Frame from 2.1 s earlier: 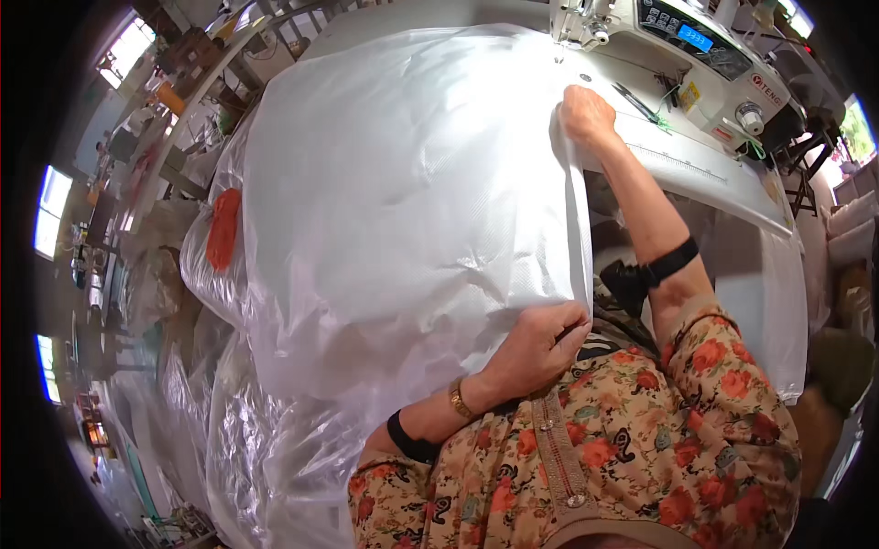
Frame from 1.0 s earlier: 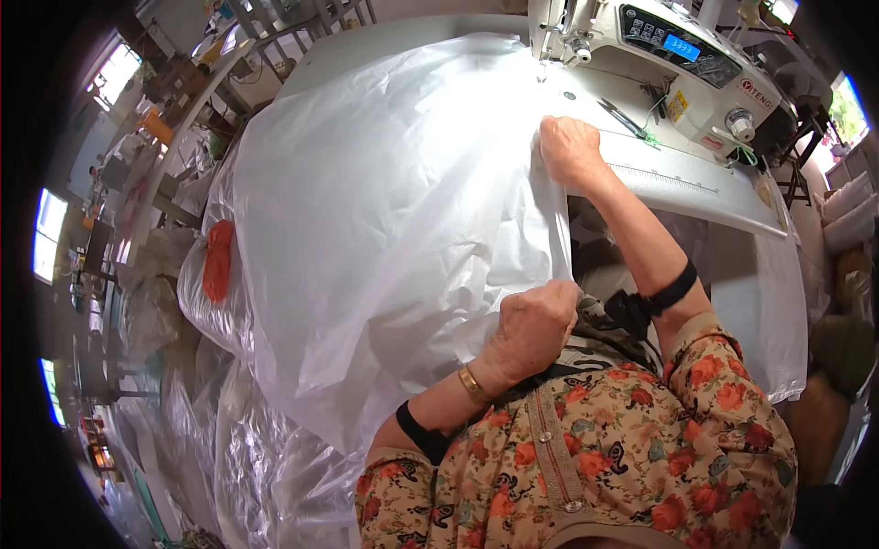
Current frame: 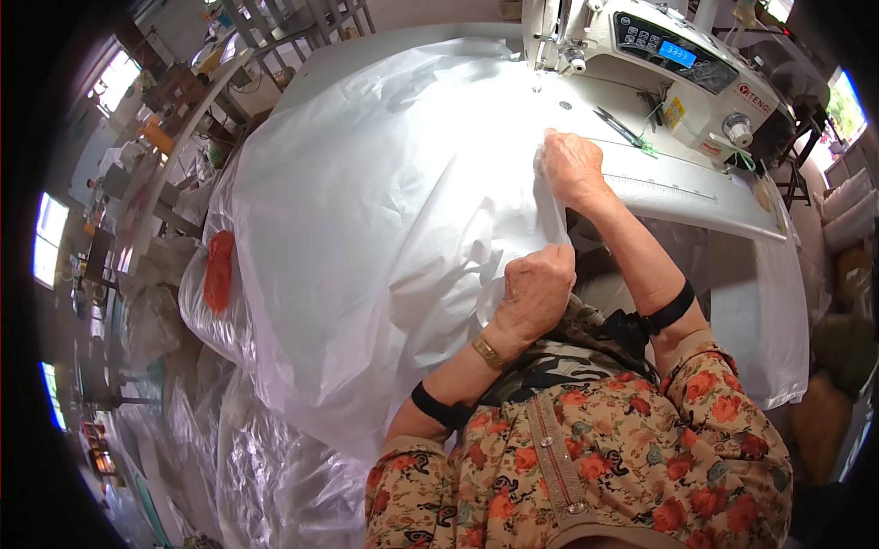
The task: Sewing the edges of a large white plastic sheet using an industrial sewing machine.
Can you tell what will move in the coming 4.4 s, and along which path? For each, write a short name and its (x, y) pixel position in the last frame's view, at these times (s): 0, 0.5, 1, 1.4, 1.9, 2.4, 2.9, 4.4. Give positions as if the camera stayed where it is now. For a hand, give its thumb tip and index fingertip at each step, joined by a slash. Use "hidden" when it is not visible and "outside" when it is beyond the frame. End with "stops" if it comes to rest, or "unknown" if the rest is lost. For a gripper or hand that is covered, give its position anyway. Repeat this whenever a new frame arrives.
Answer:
large white plastic sheet: (385, 231) (382, 222) (380, 218) (385, 214) (418, 225) (423, 233) (420, 239) (401, 255)
left hand: (567, 268)/(560, 267) (557, 228)/(548, 225) (552, 225)/(534, 230) (481, 265)/(484, 253) (439, 240)/(433, 233) (540, 279)/(542, 276) (541, 274)/(539, 263) (551, 300)/(528, 282)
right hand: (554, 159)/(554, 155) (541, 143)/(539, 139) (553, 131)/(564, 121) (494, 301)/(501, 289) (598, 323)/(569, 332) (582, 275)/(595, 251) (574, 258)/(580, 252) (576, 269)/(558, 286)

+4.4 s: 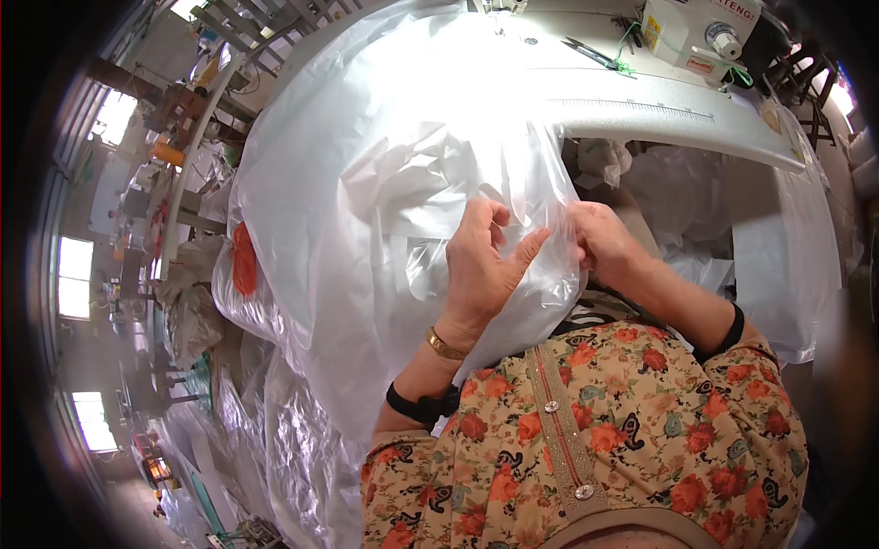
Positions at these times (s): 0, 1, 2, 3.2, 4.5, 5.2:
large white plastic sheet: (378, 209) (384, 192) (396, 148) (376, 178) (357, 140) (361, 175)
left hand: (533, 236)/(507, 220) (514, 203)/(511, 202) (507, 195)/(504, 214) (506, 207)/(497, 218) (475, 168)/(461, 176) (519, 213)/(512, 223)
right hand: (560, 202)/(545, 223) (545, 194)/(537, 208) (503, 244)/(501, 270) (563, 214)/(577, 219) (424, 218)/(417, 204) (523, 77)/(530, 87)

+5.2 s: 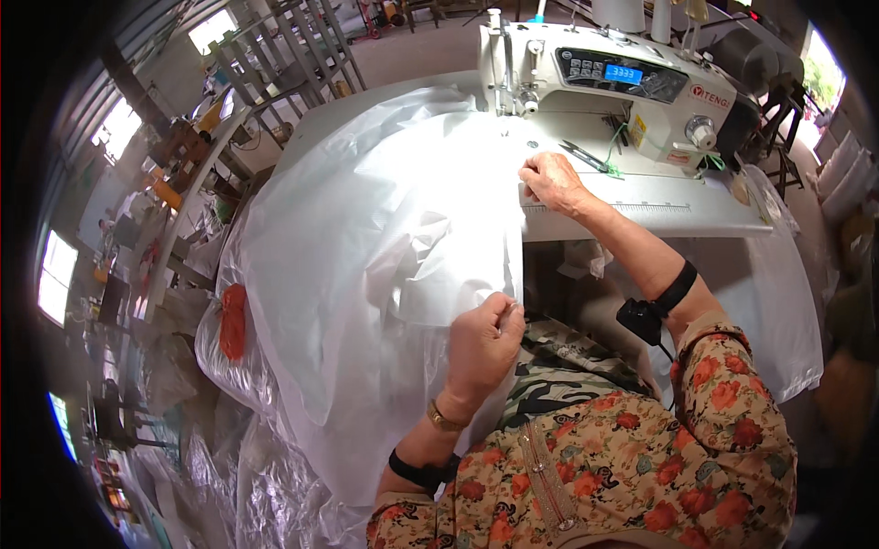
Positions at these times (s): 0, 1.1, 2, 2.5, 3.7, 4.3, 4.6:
large white plastic sheet: (371, 268) (376, 297) (376, 292) (377, 291) (382, 293) (379, 287) (377, 285)
left hand: (519, 310)/(512, 318) (549, 309)/(540, 312) (552, 307)/(543, 310) (551, 310)/(542, 311) (569, 299)/(559, 302) (564, 317)/(554, 318) (551, 305)/(542, 305)
right hand: (518, 180)/(524, 189) (515, 164)/(525, 161) (521, 194)/(520, 190) (524, 188)/(524, 185) (526, 170)/(528, 165) (518, 189)/(525, 185) (511, 174)/(518, 176)

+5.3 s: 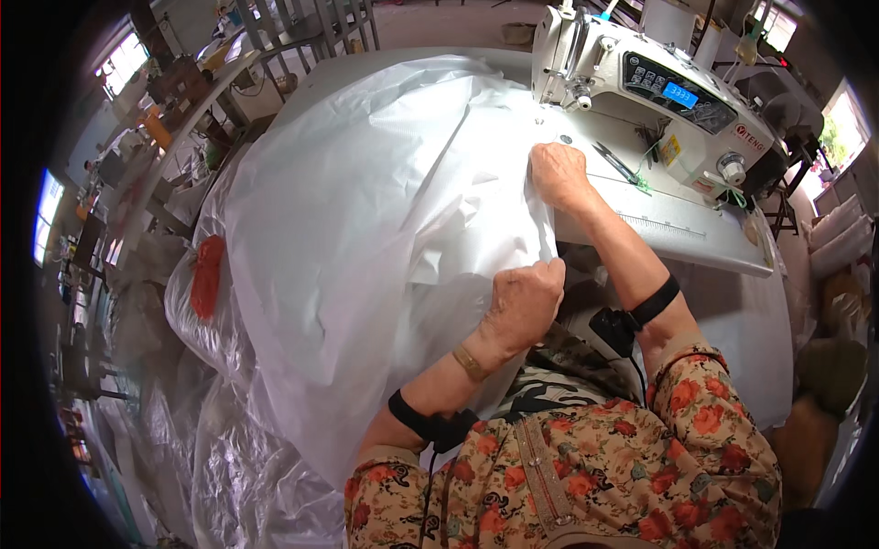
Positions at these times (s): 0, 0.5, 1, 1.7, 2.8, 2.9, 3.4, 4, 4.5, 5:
large white plastic sheet: (378, 247) (382, 251) (369, 227) (317, 216) (371, 231) (371, 226) (377, 225) (377, 228) (385, 236) (388, 228)
left hand: (556, 286)/(550, 283) (591, 308)/(590, 310) (491, 314)/(491, 300) (459, 350)/(467, 338) (506, 247)/(501, 242) (506, 245)/(503, 240) (502, 245)/(500, 242) (505, 244)/(500, 247) (503, 250)/(498, 249) (510, 249)/(502, 253)
right hand: (544, 174)/(543, 173) (546, 177)/(544, 173) (525, 177)/(525, 174) (526, 174)/(523, 172) (525, 172)/(525, 170) (523, 174)/(522, 174) (512, 274)/(512, 277) (505, 279)/(508, 271) (515, 298)/(509, 298) (506, 322)/(513, 315)

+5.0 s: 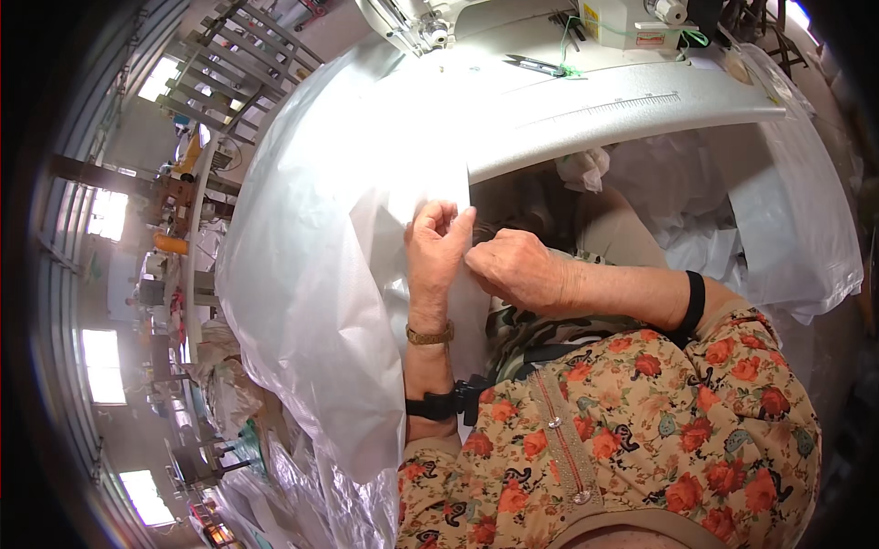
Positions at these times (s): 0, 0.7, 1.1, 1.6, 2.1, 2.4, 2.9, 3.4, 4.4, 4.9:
large white plastic sheet: (336, 250) (332, 270) (328, 272) (325, 250) (321, 247) (322, 235) (325, 229) (317, 220) (318, 208) (309, 224)
left hand: (462, 208)/(459, 214) (467, 220)/(468, 223) (476, 225)/(445, 198) (456, 228)/(447, 199) (462, 218)/(462, 210) (481, 227)/(474, 212) (495, 214)/(492, 199) (460, 142)/(454, 140) (452, 122)/(448, 125) (437, 127)/(439, 113)
right hand: (484, 282)/(486, 274) (477, 205)/(465, 204) (470, 215)/(473, 209) (457, 197)/(460, 193) (459, 174)/(457, 147) (459, 137)/(453, 103) (461, 128)/(482, 103) (451, 115)/(461, 96) (469, 102)/(460, 99) (458, 97)/(455, 98)

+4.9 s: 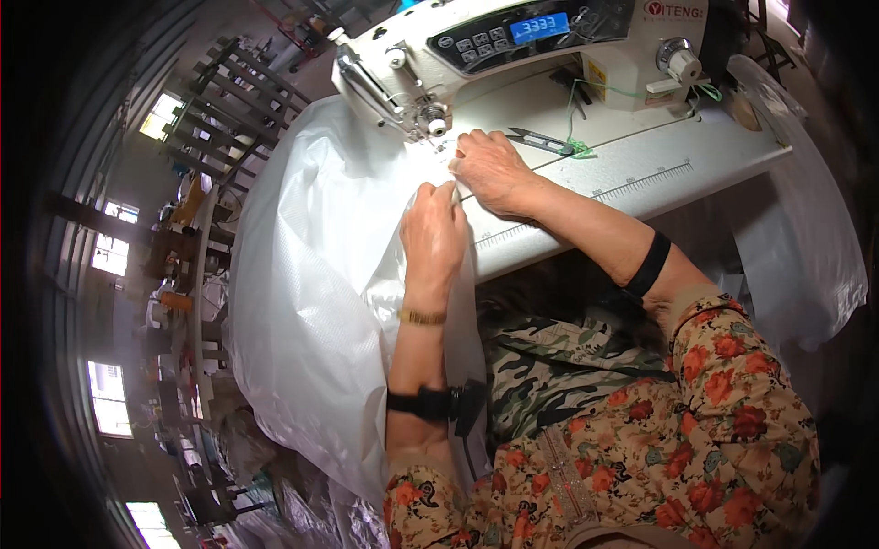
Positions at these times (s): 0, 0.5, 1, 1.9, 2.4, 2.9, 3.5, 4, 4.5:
large white plastic sheet: (336, 295) (362, 311) (373, 286) (379, 336) (377, 338) (384, 342) (368, 349) (373, 341) (398, 357)
left hand: (450, 207)/(450, 193) (237, 363)/(238, 352) (297, 275)/(284, 268) (342, 443)/(332, 433) (512, 413)/(492, 380) (339, 376)/(322, 361) (341, 365)/(318, 340) (343, 362)/(320, 338) (340, 380)/(328, 365)
right hand: (465, 173)/(461, 171) (483, 172)/(480, 166) (495, 175)/(475, 170) (480, 253)/(464, 231) (412, 323)/(395, 300) (476, 348)/(491, 341) (492, 315)/(490, 320) (482, 342)/(485, 350) (561, 387)/(545, 389)

